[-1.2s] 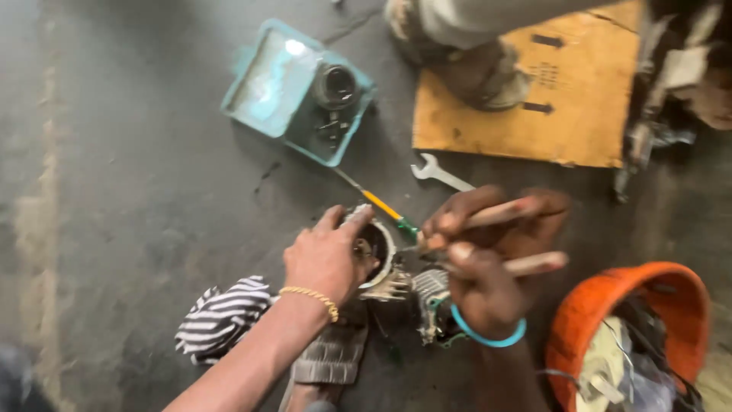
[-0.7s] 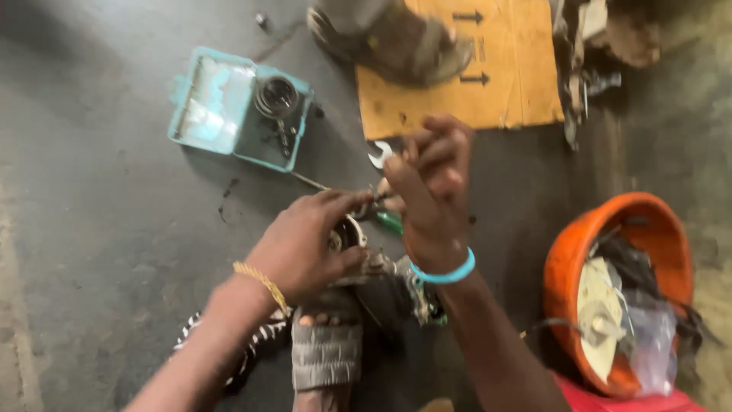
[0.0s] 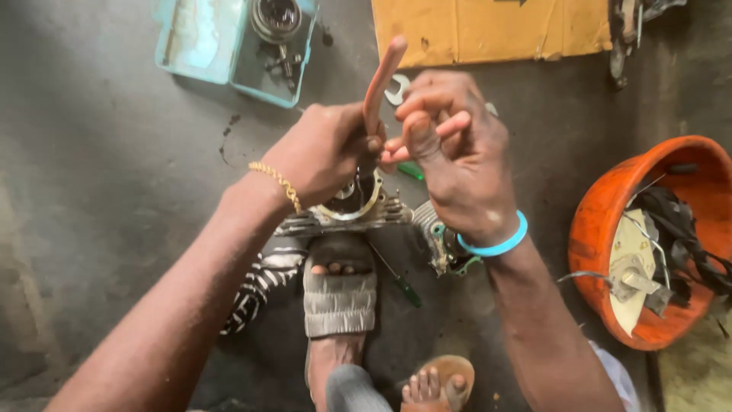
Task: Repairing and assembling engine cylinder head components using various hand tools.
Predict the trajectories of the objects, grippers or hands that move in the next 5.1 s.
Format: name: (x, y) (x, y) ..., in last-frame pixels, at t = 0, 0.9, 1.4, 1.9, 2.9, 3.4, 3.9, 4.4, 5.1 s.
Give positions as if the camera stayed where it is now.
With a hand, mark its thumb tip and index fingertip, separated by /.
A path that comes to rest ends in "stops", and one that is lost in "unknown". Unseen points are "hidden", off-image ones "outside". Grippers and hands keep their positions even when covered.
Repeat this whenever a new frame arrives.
red-handled pliers: (387, 128) (378, 130) (368, 127) (373, 130) (386, 111) (420, 110) (384, 122) (380, 129) (383, 128)
left hand: (376, 145)/(375, 136) (369, 140)/(362, 133) (357, 132)/(358, 126) (360, 138)/(356, 131) (349, 230)/(316, 128) (353, 231)/(326, 124) (358, 231)/(328, 126) stops
right hand: (411, 123)/(403, 110) (422, 129)/(396, 107) (385, 100)/(389, 19) (383, 112)/(368, 48) (385, 105)/(388, 50) (444, 92)/(499, 21) (397, 124)/(409, 97) (391, 150)/(402, 56) (378, 120)/(408, 48)

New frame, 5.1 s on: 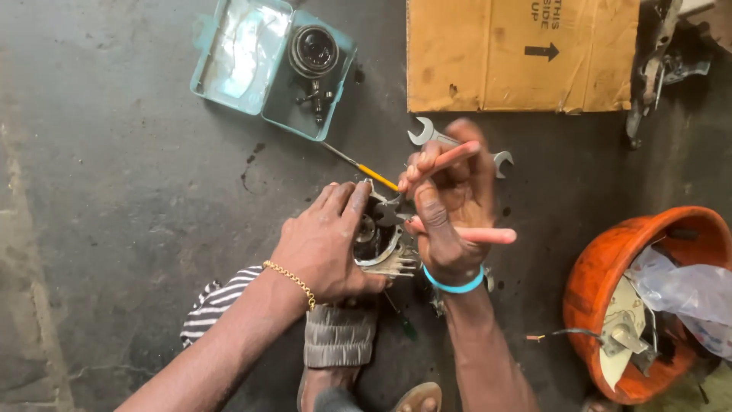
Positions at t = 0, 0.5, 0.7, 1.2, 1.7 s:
red-handled pliers: (423, 208) (414, 190) (420, 198) (508, 208) (464, 351)
left hand: (382, 285)/(364, 180) (378, 282)/(358, 178) (379, 284)/(359, 178) (375, 289)/(361, 181) (358, 271)/(314, 167)
right hand: (418, 197)/(459, 139) (427, 206)/(413, 172) (423, 210)/(426, 167) (533, 186)/(564, 179) (461, 311)/(462, 308)

